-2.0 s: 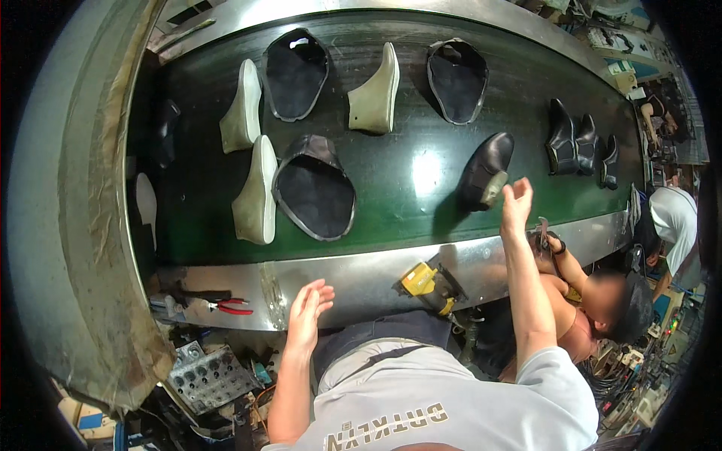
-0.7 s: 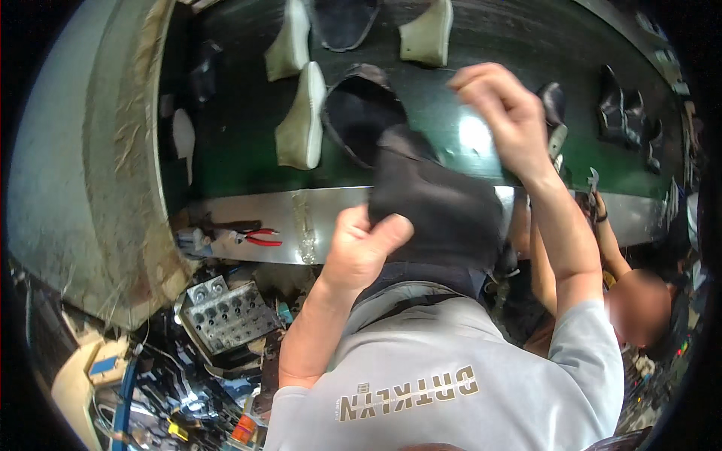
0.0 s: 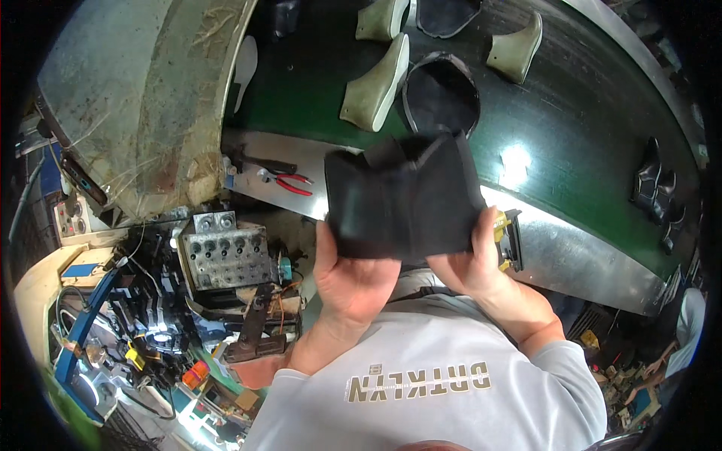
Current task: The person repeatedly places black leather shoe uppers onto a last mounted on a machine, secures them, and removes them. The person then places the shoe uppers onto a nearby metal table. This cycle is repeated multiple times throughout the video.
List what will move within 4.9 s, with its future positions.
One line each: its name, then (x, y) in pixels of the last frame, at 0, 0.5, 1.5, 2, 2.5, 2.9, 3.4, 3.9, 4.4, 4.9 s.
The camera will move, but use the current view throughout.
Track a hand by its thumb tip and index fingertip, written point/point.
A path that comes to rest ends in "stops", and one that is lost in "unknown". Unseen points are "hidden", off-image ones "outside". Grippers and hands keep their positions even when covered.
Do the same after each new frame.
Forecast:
black leather boot upper: (403, 197) (417, 253) (314, 224) (300, 244) (412, 180) (431, 197) (426, 201) (450, 189) (403, 234) (298, 276)
pale green shoe last: (517, 51) (517, 51) (517, 54) (526, 136) (534, 147) (494, 181) (439, 224) (386, 262) (328, 367) (241, 404)
left hand: (323, 223)/(352, 187) (334, 249)/(354, 235) (272, 232)/(287, 209) (276, 242)/(278, 234) (340, 216)/(353, 196) (389, 236)/(387, 203) (357, 225)/(372, 211) (350, 229)/(369, 222) (305, 269)/(318, 251) (216, 350)/(226, 347)
right hand: (490, 203)/(429, 179) (494, 243)/(454, 232) (512, 57)/(522, 56) (544, 107)/(553, 107) (553, 129)/(546, 120) (511, 150)/(494, 138) (501, 146)/(484, 136) (485, 132)/(471, 136) (312, 184)/(313, 192) (169, 301)/(180, 304)

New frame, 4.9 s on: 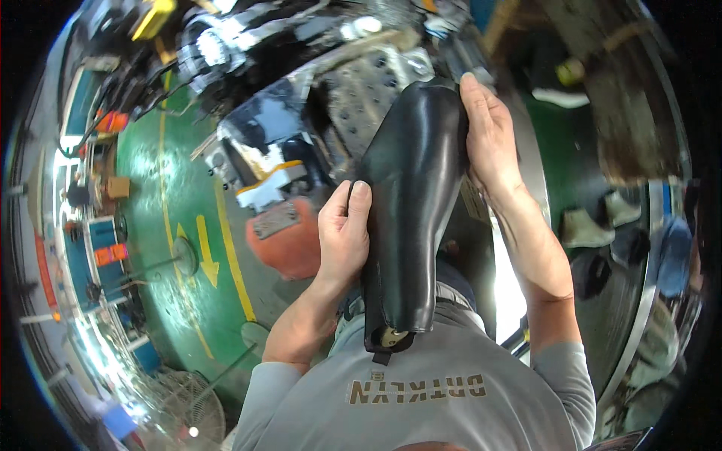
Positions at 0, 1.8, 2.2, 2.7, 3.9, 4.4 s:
black leather boot upper: (411, 203) (302, 70) (309, 65) (277, 55) (292, 74) (295, 85)
pale green shoe last: (393, 336) (309, 142) (320, 140) (288, 149) (310, 146) (348, 173)
left hand: (362, 183)/(378, 199) (209, 89)/(227, 81) (219, 89)/(231, 85) (204, 95)/(216, 93) (226, 134)/(240, 125) (246, 211)/(253, 207)
right hand: (468, 80)/(440, 92) (264, 43)/(260, 52) (267, 51)/(264, 56) (260, 51)/(247, 72) (279, 87)/(268, 101) (426, 132)/(423, 146)

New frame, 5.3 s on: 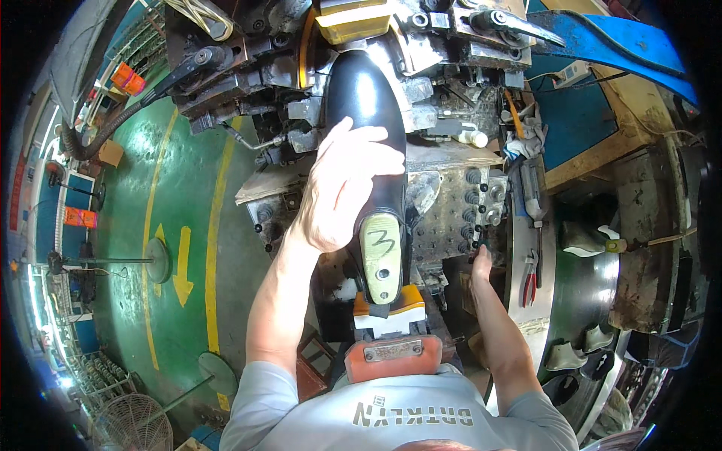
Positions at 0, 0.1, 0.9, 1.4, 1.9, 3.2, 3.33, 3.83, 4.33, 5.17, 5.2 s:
black leather boot upper: (368, 141) (364, 134) (357, 132) (343, 188) (362, 210) (340, 221) (340, 221) hidden hidden hidden hidden
pale green shoe last: (382, 257) (380, 257) (367, 255) (374, 209) (391, 218) (373, 227) (373, 227) (373, 227) hidden hidden hidden
black leather boot on a last: hidden hidden hidden hidden hidden (279, 339) (266, 382) (442, 375) (538, 365) (542, 437) (542, 437)
left hand: (374, 189)/(390, 165) (376, 201)/(392, 185) (371, 198)/(392, 192) (327, 190)/(352, 184) (331, 183)/(362, 173) (234, 333)/(231, 312) (199, 373)/(214, 341) (483, 398)/(523, 350) (583, 392)/(591, 373) (546, 393)/(547, 383) (546, 393)/(547, 383)
right hand: (483, 244)/(478, 245) (478, 240)/(479, 239) (461, 248)/(481, 237) (423, 184)/(401, 183) (409, 168)/(379, 168) (485, 296)/(476, 298) (490, 311)/(480, 311) (486, 426)/(509, 380) (534, 407)/(566, 396) (548, 422)/(538, 414) (552, 416)/(541, 405)

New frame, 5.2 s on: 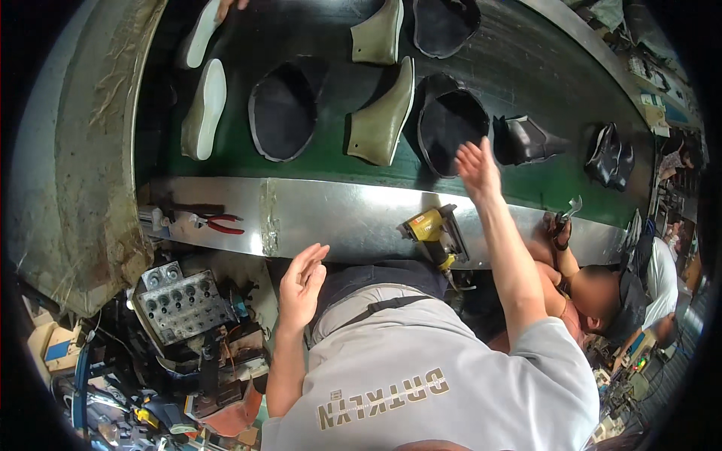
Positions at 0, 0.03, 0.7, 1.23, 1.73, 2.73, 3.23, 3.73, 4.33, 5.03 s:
black leather boot upper: (453, 124) (453, 124) (376, 115) (346, 274) (321, 261) (273, 274) (346, 221) (351, 227) (353, 218) (326, 286)
pale green shoe last: (381, 122) (381, 122) (381, 122) (381, 122) (381, 122) (405, 129) (432, 132) (382, 206) (328, 286) (356, 373)
left hand: (325, 267)/(321, 245) (325, 267)/(321, 245) (332, 220)/(375, 170) (265, 321)/(274, 304) (259, 316)/(286, 278) (264, 273)/(260, 270) (282, 259)/(293, 240) (321, 278)/(310, 254) (278, 273)/(289, 257) (269, 327)/(280, 316)
right hand: (494, 139)/(475, 144) (484, 131)/(461, 135) (470, 131)/(408, 107) (433, 275)/(383, 269) (373, 263)/(324, 281) (402, 83)/(421, 73) (442, 135)/(425, 130) (422, 163)/(394, 165) (390, 150)/(374, 150) (250, 238)/(250, 239)

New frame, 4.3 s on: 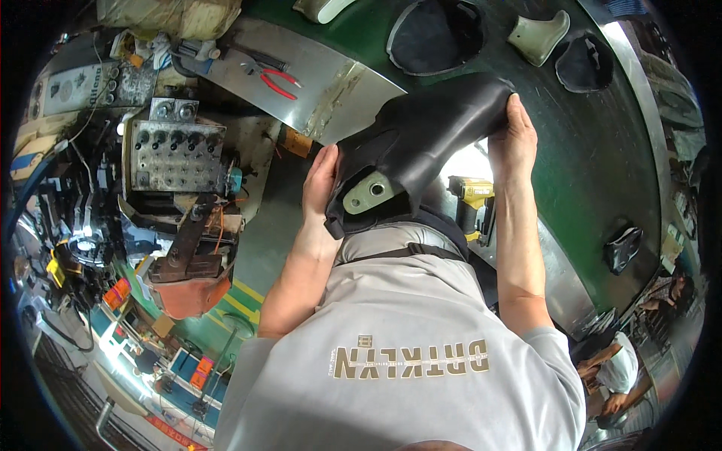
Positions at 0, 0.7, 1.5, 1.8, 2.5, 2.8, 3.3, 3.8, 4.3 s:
black leather boot upper: (420, 144) (282, 230) (103, 322) (97, 307) (89, 268) (88, 268) (93, 260) (95, 257) (79, 287)
pale green shoe last: (368, 193) (336, 310) (146, 357) (128, 333) (109, 285) (106, 286) (112, 279) (115, 278) (101, 304)
left hand: (332, 147)/(354, 137) (298, 198)/(315, 192) (132, 293)/(138, 289) (116, 288)/(117, 277) (101, 262)/(104, 251) (101, 262)/(104, 249) (105, 259)/(107, 249) (105, 268)/(106, 263) (90, 285)/(96, 279)
right hand: (515, 98)/(498, 90) (358, 78)/(349, 83) (93, 253)/(103, 257) (97, 258)/(108, 264) (92, 227)/(96, 229) (89, 231)/(94, 233) (98, 214)/(102, 220) (96, 225)/(103, 228) (96, 234)/(107, 244)

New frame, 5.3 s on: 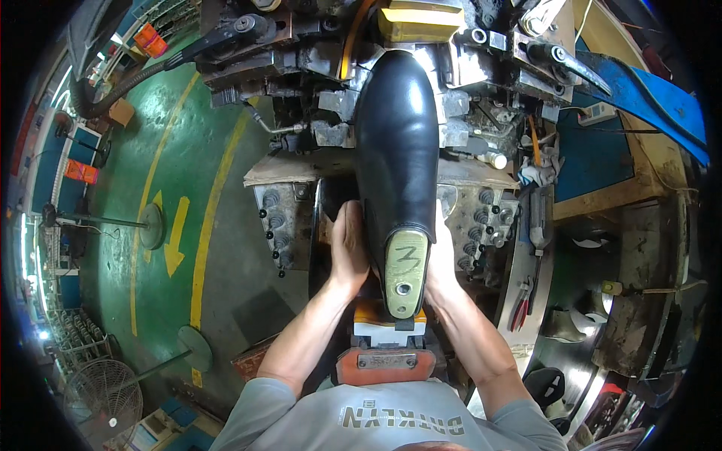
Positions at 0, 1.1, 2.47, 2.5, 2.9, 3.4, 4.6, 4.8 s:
black leather boot upper: hidden hidden hidden hidden hidden hidden (343, 271) (317, 296)
black leather boot upper: (397, 152) (403, 153) (403, 153) (404, 154) (379, 225) (380, 238) (387, 226) (387, 226)
pale green shoe last: (405, 273) (411, 273) (411, 273) (415, 267) (409, 256) (407, 254) (427, 224) (427, 224)
left hand: (332, 204)/(359, 198) (358, 205)/(384, 158) (371, 226)/(380, 194) (353, 221)/(358, 190) (358, 186)/(386, 187) (365, 190)/(397, 182) (376, 314)/(384, 297) (339, 341)/(338, 309)
right hand: (438, 200)/(406, 201) (483, 259)/(483, 255) (453, 152)/(440, 167) (457, 172)/(438, 178) (436, 190)/(404, 186) (440, 191)/(410, 183) (468, 293)/(459, 291) (479, 298)/(472, 296)

